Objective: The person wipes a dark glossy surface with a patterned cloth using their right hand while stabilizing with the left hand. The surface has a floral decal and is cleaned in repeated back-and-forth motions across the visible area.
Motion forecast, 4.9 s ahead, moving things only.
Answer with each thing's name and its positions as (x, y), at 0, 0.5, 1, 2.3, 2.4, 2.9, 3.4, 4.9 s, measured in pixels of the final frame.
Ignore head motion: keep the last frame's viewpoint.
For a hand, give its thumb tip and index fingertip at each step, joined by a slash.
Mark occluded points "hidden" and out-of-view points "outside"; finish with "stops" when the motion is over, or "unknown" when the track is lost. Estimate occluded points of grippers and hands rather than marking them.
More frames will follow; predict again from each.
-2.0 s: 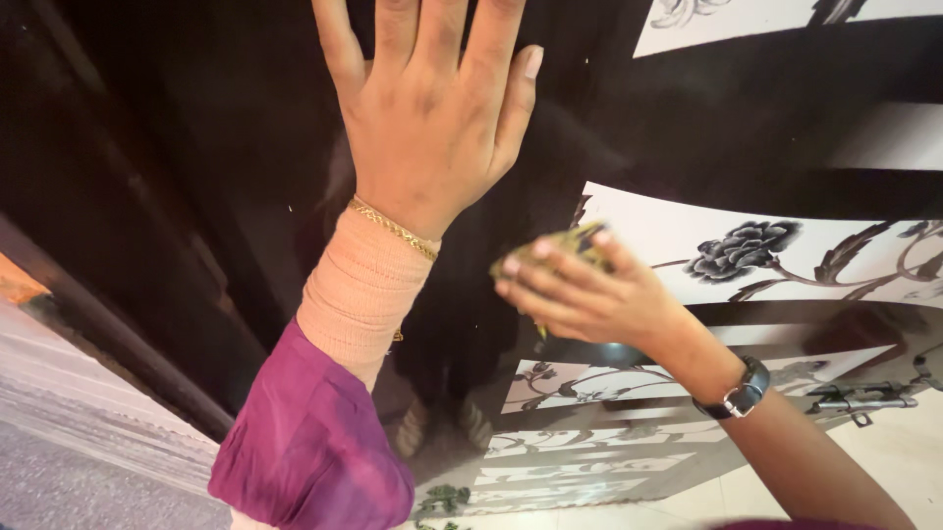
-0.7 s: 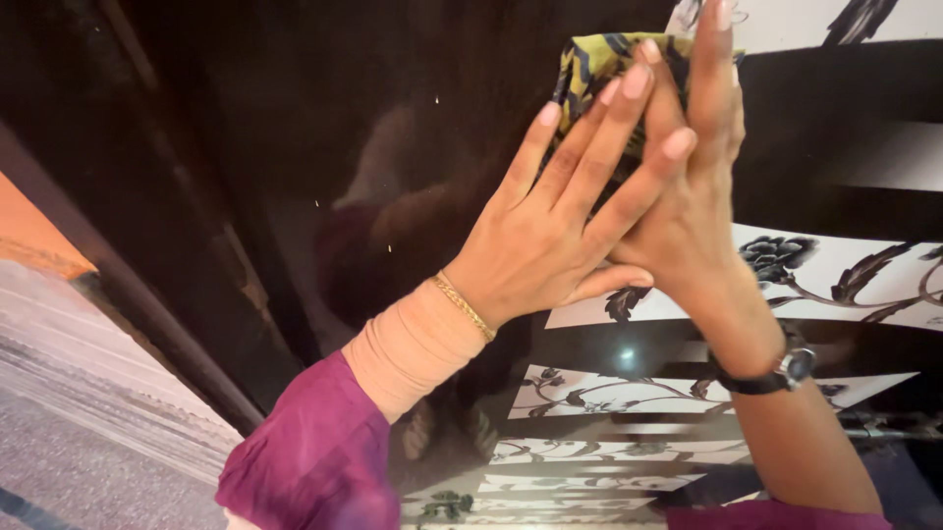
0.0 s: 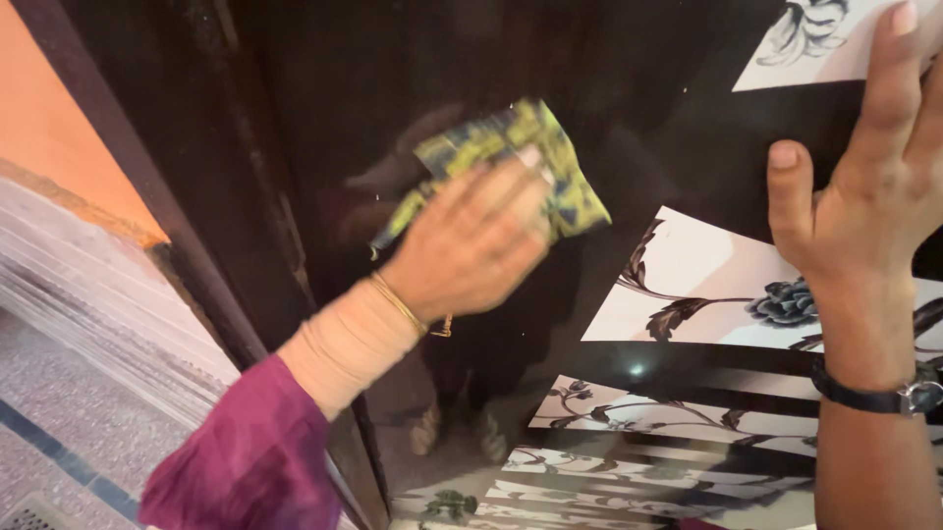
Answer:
yellow-green and navy patterned cloth: (508, 177) (620, 235) (657, 231) (621, 283) (617, 129) (635, 276) (673, 227) (656, 278)
left hand: (531, 219)/(538, 206) (613, 267)/(691, 212) (648, 283)/(734, 213) (598, 342)/(691, 279) (622, 252)/(676, 137) (605, 346)/(710, 277) (640, 316)/(743, 234) (646, 350)/(748, 271)
right hand: (779, 151)/(904, 41) (785, 148)/(901, 39) (807, 149)/(888, 34) (806, 145)/(882, 41) (803, 148)/(878, 46) (814, 145)/(890, 42) (845, 138)/(896, 37) (890, 133)/(939, 26)

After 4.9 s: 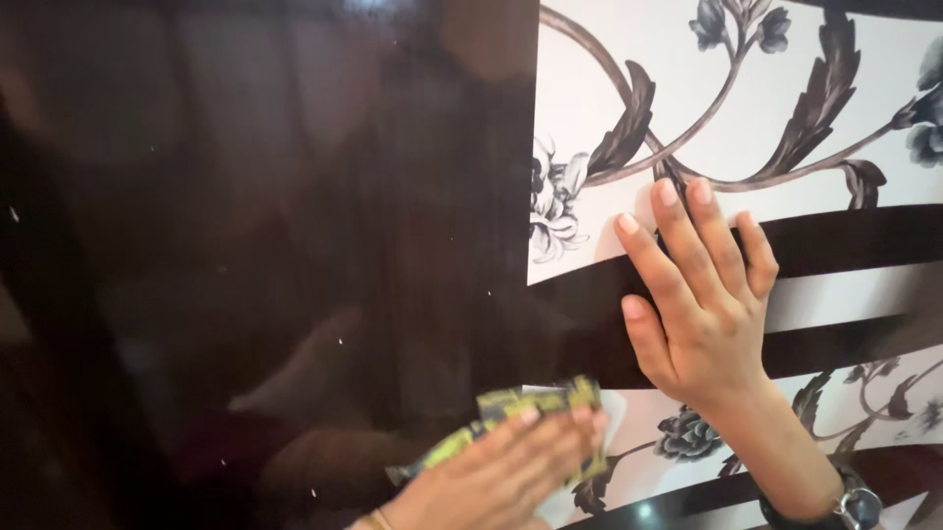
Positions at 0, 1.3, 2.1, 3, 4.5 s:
yellow-green and navy patterned cloth: (533, 430) (551, 409) (423, 238) (516, 386) (503, 419)
left hand: (552, 501)/(594, 409) (553, 496)/(618, 396) (506, 382)/(493, 249) (538, 491)/(570, 380) (455, 311)/(419, 204)

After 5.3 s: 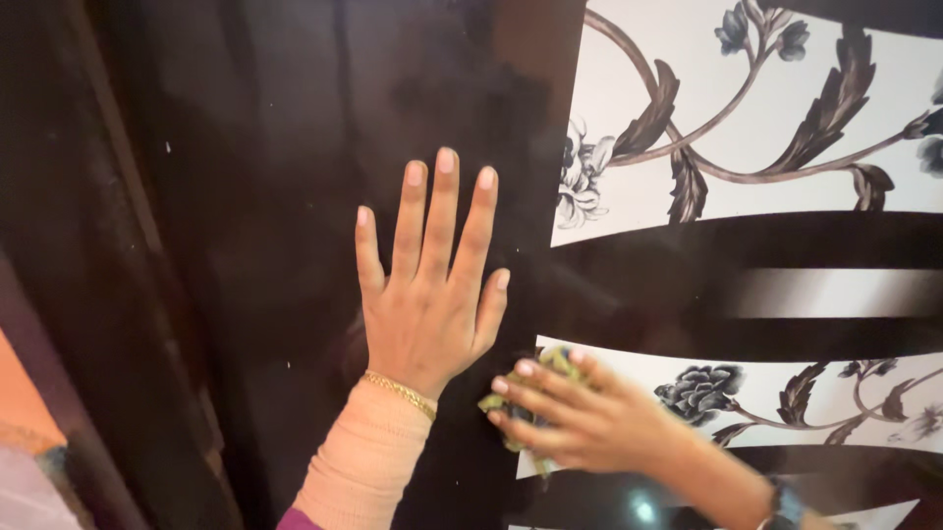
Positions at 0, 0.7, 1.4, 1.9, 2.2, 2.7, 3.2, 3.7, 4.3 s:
yellow-green and navy patterned cloth: (542, 400) (543, 382) (579, 318) (552, 346) (684, 200) (571, 331) (507, 404) (548, 333) (622, 192)
left hand: (497, 269)/(483, 182) (491, 259)/(491, 175) (485, 259)/(483, 181) (489, 262)/(484, 185) (490, 264)/(483, 186) (489, 266)/(479, 189) (500, 281)/(478, 198) (499, 278)/(474, 196) (517, 278)/(490, 193)
right hand: (524, 426)/(497, 389) (530, 416)/(513, 395) (571, 361)/(532, 320) (521, 392)/(518, 362) (606, 240)/(615, 186) (554, 349)/(536, 328) (497, 424)/(484, 422) (517, 370)/(506, 346) (557, 253)/(555, 190)

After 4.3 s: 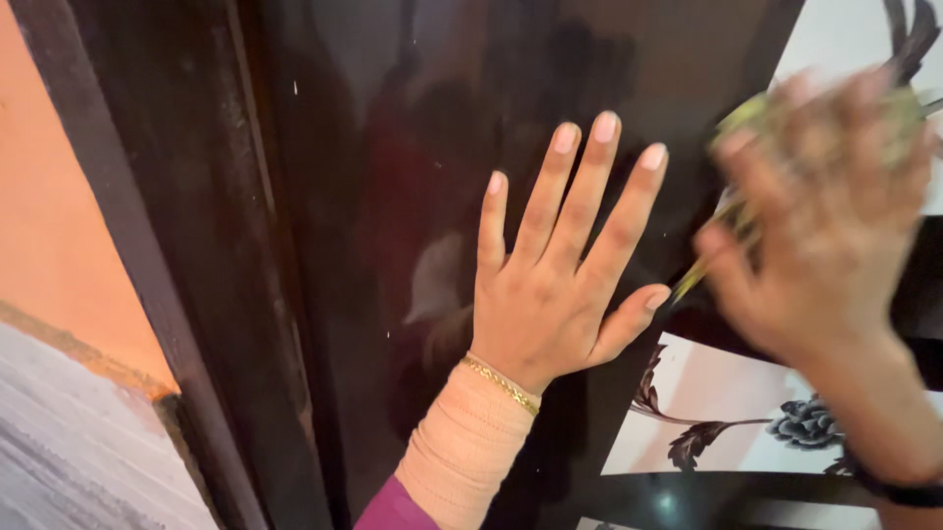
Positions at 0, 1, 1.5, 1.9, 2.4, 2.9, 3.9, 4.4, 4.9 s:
yellow-green and navy patterned cloth: (818, 169) (830, 233) (706, 303) (698, 305) (742, 265) (713, 304) (693, 257) (909, 199) (716, 309)
left hand: (668, 272)/(649, 154) (635, 267)/(660, 169) (636, 271)/(658, 174) (636, 275)/(653, 175) (638, 272)/(652, 171) (629, 264)/(648, 164) (587, 282)/(599, 173) (579, 274)/(603, 188) (578, 282)/(604, 188)
right hand: (697, 237)/(716, 157) (706, 292)/(726, 216) (636, 350)/(639, 292) (627, 353)/(634, 298) (654, 312)/(673, 238) (642, 350)/(650, 296) (615, 311)/(638, 231) (739, 280)/(786, 193) (684, 345)/(677, 293)

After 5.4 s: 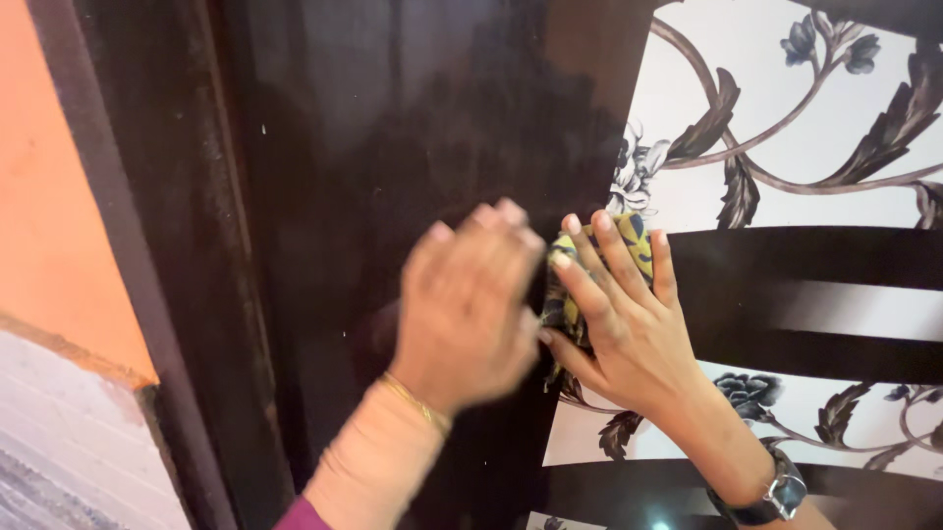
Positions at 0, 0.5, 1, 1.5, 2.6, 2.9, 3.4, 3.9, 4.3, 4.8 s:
yellow-green and navy patterned cloth: (597, 277) (590, 285) (602, 282) (517, 190) (540, 338) (555, 238) (495, 190) (466, 312) (563, 390) (553, 234)
left hand: (533, 316)/(542, 241) (609, 383)/(563, 268) (605, 370)/(577, 266) (619, 296)/(574, 181) (575, 417)/(605, 333) (612, 352)/(621, 249) (573, 302)/(558, 194) (493, 401)/(520, 321) (563, 464)/(618, 392) (600, 348)/(622, 247)
right hand: (549, 328)/(553, 255) (580, 323)/(564, 284) (615, 280)/(594, 244) (671, 227)/(685, 151) (651, 224)/(684, 142) (658, 222)/(684, 142) (658, 220)/(682, 143) (657, 224)/(682, 148) stops

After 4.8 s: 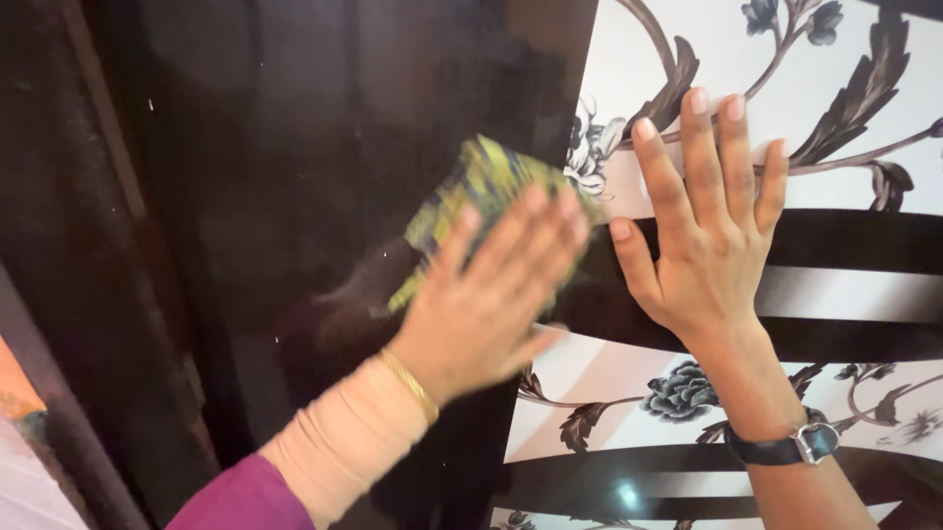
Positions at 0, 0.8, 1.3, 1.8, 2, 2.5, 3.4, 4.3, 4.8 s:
yellow-green and navy patterned cloth: (501, 221) (493, 377) (416, 172) (505, 210) (514, 224) (399, 154) (397, 308) (562, 381) (516, 202)
left hand: (553, 341)/(574, 234) (513, 453)/(544, 372) (496, 281)/(496, 179) (546, 301)/(581, 217) (563, 322)/(591, 234) (499, 265)/(467, 148) (446, 416)/(455, 319) (532, 457)/(616, 397) (552, 339)/(588, 229)
right hand: (617, 211)/(642, 127) (616, 209)/(639, 129) (618, 213)/(641, 132) (622, 217)/(645, 133) (623, 214)/(646, 131) (622, 216)/(646, 134) (614, 214)/(641, 130) (643, 211)/(655, 127) (654, 216)/(655, 135)

